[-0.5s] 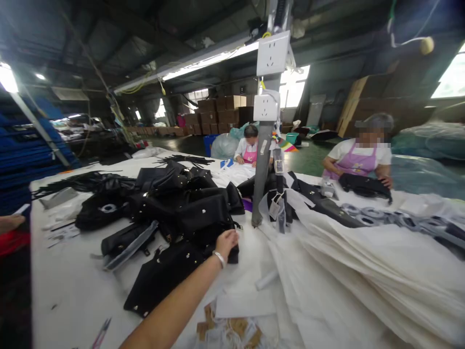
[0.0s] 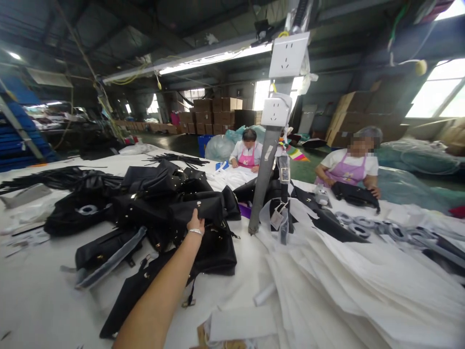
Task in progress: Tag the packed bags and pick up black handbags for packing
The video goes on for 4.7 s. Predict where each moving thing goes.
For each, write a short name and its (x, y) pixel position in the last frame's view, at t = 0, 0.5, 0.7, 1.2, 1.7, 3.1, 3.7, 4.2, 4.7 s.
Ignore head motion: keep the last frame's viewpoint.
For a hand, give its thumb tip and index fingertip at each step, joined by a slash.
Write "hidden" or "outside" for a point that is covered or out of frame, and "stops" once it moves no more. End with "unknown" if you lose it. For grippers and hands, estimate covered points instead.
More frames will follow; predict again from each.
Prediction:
black handbag with gold studs: (196, 212) outside hidden hidden hidden hidden hidden hidden hidden
small white clasp wrapper: (199, 204) outside hidden hidden hidden hidden outside hidden hidden
left hand: (197, 210)/(198, 211) (227, 332)/(237, 310) outside outside unknown

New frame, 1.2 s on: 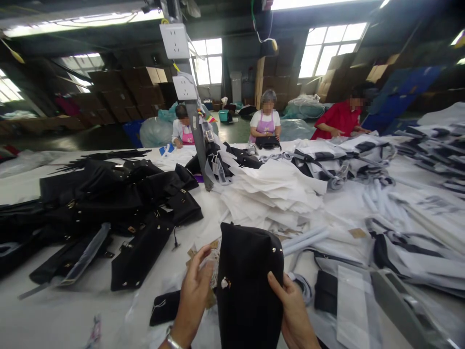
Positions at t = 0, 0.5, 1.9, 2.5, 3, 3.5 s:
black handbag with gold studs: (249, 286) (256, 299) (251, 306) (259, 306) (252, 312) (251, 329)
small white clasp wrapper: (225, 283) (232, 289) (215, 313) outside hidden hidden
left hand: (215, 263)/(210, 248) (233, 289)/(233, 281) (216, 307)/(219, 318) (149, 345)/(147, 339) outside (175, 342)/outside
right hand: (271, 273)/(268, 260) (277, 281)/(272, 268) (276, 289)/(274, 275) (282, 292)/(283, 280) (276, 300)/(278, 287) (268, 309)/(269, 292)

